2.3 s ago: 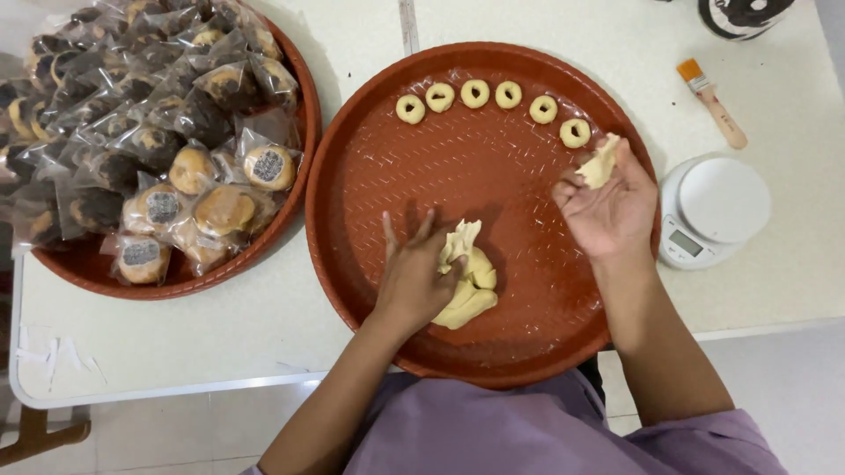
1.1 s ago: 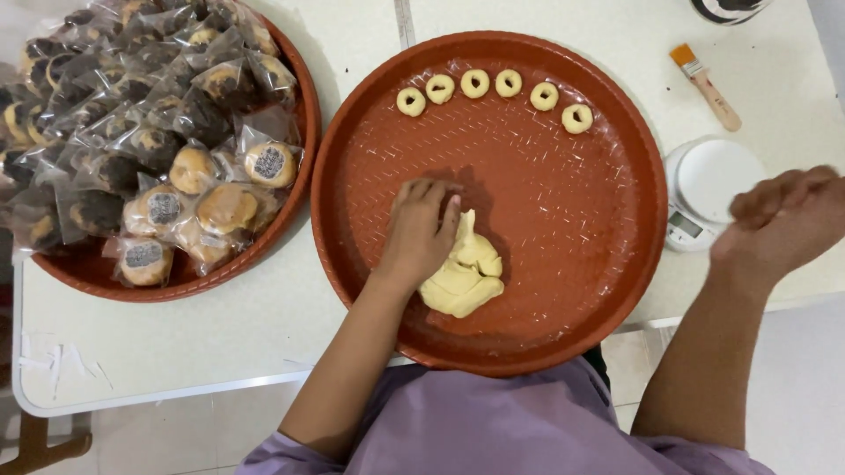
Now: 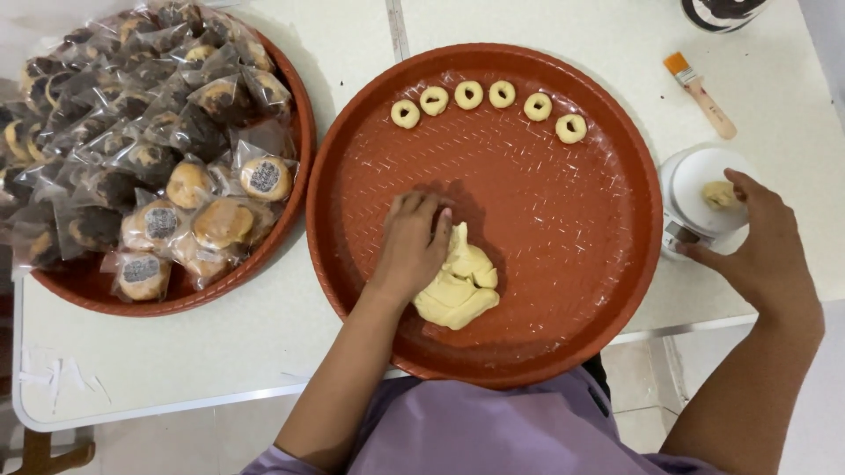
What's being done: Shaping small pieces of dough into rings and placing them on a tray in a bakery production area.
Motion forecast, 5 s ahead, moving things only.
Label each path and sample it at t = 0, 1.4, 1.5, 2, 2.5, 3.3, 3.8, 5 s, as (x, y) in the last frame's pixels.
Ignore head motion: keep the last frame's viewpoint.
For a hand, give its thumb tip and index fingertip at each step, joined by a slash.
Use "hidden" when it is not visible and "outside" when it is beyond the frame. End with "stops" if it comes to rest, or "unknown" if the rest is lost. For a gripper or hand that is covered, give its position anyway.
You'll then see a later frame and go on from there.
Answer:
small piece of pale yellow dough: (718, 195) (673, 159) (574, 173) (446, 192) (450, 206) (425, 166) (463, 186) (453, 183)
left hand: (447, 212)/(452, 207) (447, 198)/(455, 167) (461, 192)/(465, 158) (462, 197)/(467, 183) (464, 210)/(462, 208) (417, 177)/(433, 158) (470, 208)/(445, 182) (453, 191)/(444, 200)
right hand: (680, 250)/(728, 173) (653, 177)/(670, 140) (566, 191)/(579, 153) (459, 194)/(454, 187) (465, 196)/(468, 208) (453, 263)/(456, 263) (455, 203)/(447, 184) (455, 193)/(452, 172)

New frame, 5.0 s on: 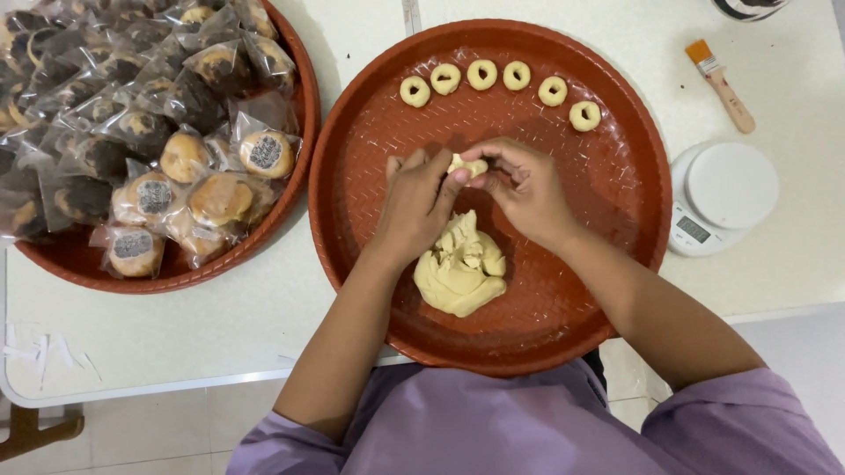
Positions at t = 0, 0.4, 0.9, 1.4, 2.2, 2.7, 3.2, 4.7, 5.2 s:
small piece of pale yellow dough: (466, 166) (469, 163) (492, 164) (483, 142) (475, 160) (460, 160) (469, 164) (457, 168) (474, 176)
left hand: (467, 175)/(456, 184) (457, 166)/(455, 187) (459, 172)/(464, 190) (445, 158)/(448, 183) (455, 164)/(452, 200) (464, 168)/(453, 173) (467, 176)/(464, 190) (470, 178)/(456, 184) (477, 181)/(462, 198)
right hand: (468, 177)/(465, 155) (476, 161)/(475, 132) (471, 168)/(468, 145) (495, 138)/(476, 120) (469, 170)/(456, 142) (473, 161)/(469, 143) (485, 153)/(474, 146) (471, 188)/(450, 151) (479, 163)/(479, 153)

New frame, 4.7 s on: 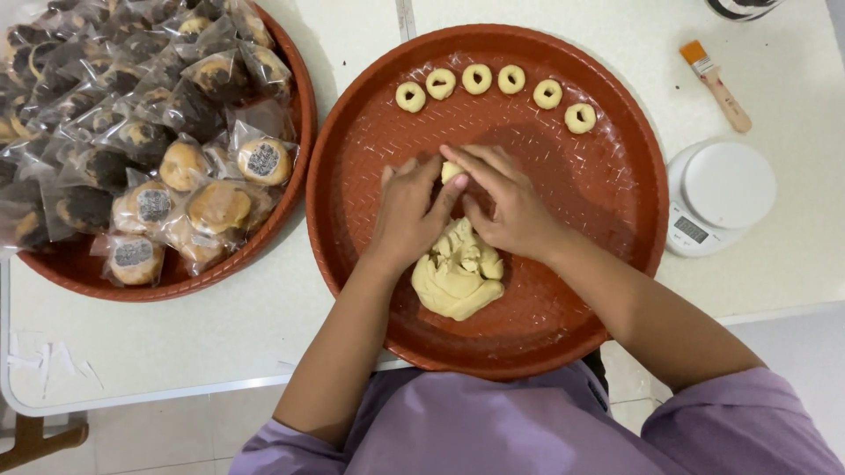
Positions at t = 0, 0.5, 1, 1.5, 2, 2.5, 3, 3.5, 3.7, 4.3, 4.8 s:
small piece of pale yellow dough: (453, 172) (470, 179) (456, 188) (436, 183) (449, 154) (464, 168) (470, 173) (463, 169) stops
left hand: (466, 181)/(452, 187) (472, 184)/(458, 201) (478, 193)/(462, 196) (439, 171)/(447, 195) (444, 161)/(456, 157) (471, 184)/(461, 196) (476, 190)/(461, 152) (443, 181)/(448, 172) (440, 181)/(442, 172) (449, 188)/(452, 169) (459, 188)/(460, 181)
right hand: (467, 190)/(446, 154) (475, 166)/(475, 156) (469, 176)/(468, 174) (476, 192)/(475, 185) (470, 203)/(461, 197) (460, 181)/(458, 149) (480, 168)/(468, 163) (474, 181)/(476, 137) (468, 185)/(469, 146) (467, 175)/(471, 156) (465, 179)/(466, 150)

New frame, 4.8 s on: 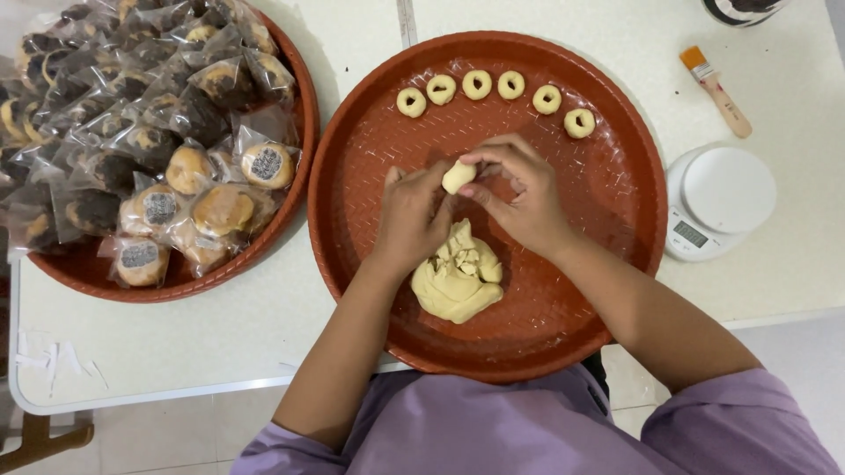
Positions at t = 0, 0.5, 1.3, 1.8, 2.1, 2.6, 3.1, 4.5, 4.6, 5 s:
small piece of pale yellow dough: (458, 177) (460, 176) (463, 185) (464, 180) (468, 175) (464, 174) (468, 173) (475, 179) (479, 177) (473, 174)
left hand: (457, 192)/(458, 185) (461, 188)/(462, 191) (452, 174)/(467, 188) (452, 177)/(464, 175) (467, 191)/(464, 173) (454, 174)/(459, 180) (468, 194)/(454, 174) (457, 175)/(468, 190) (456, 177)/(467, 180) (467, 188)/(460, 174)
right hand: (463, 183)/(464, 155) (469, 181)/(471, 155) (452, 198)/(459, 165) (455, 193)/(464, 159) (464, 190)/(471, 159) (453, 195)/(466, 147) (466, 184)/(465, 157) (464, 184)/(464, 166) (469, 179)/(470, 170) (477, 181)/(466, 153)

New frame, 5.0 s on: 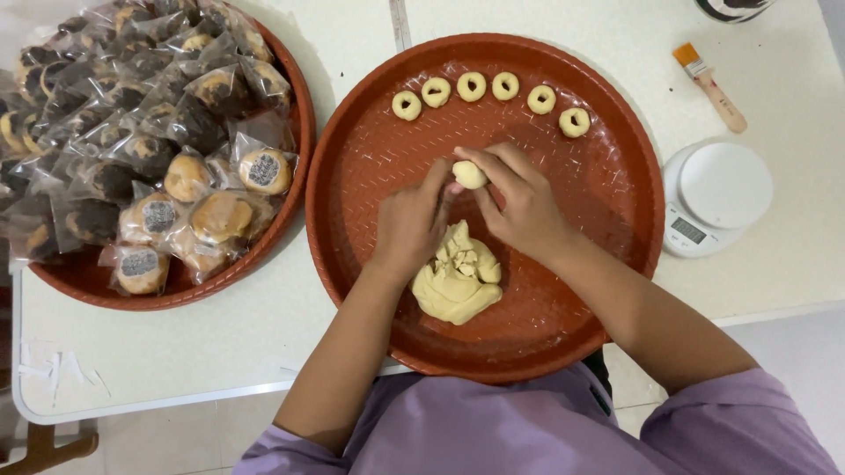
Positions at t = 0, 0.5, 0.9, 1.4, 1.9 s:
left hand: (462, 189)/(456, 175) (448, 182)/(461, 183) (453, 175)/(462, 187) (466, 190)/(454, 181) (436, 169)/(452, 189)
right hand: (473, 181)/(460, 154) (460, 187)/(467, 158) (443, 205)/(456, 147) (462, 193)/(459, 156) (452, 190)/(456, 154)

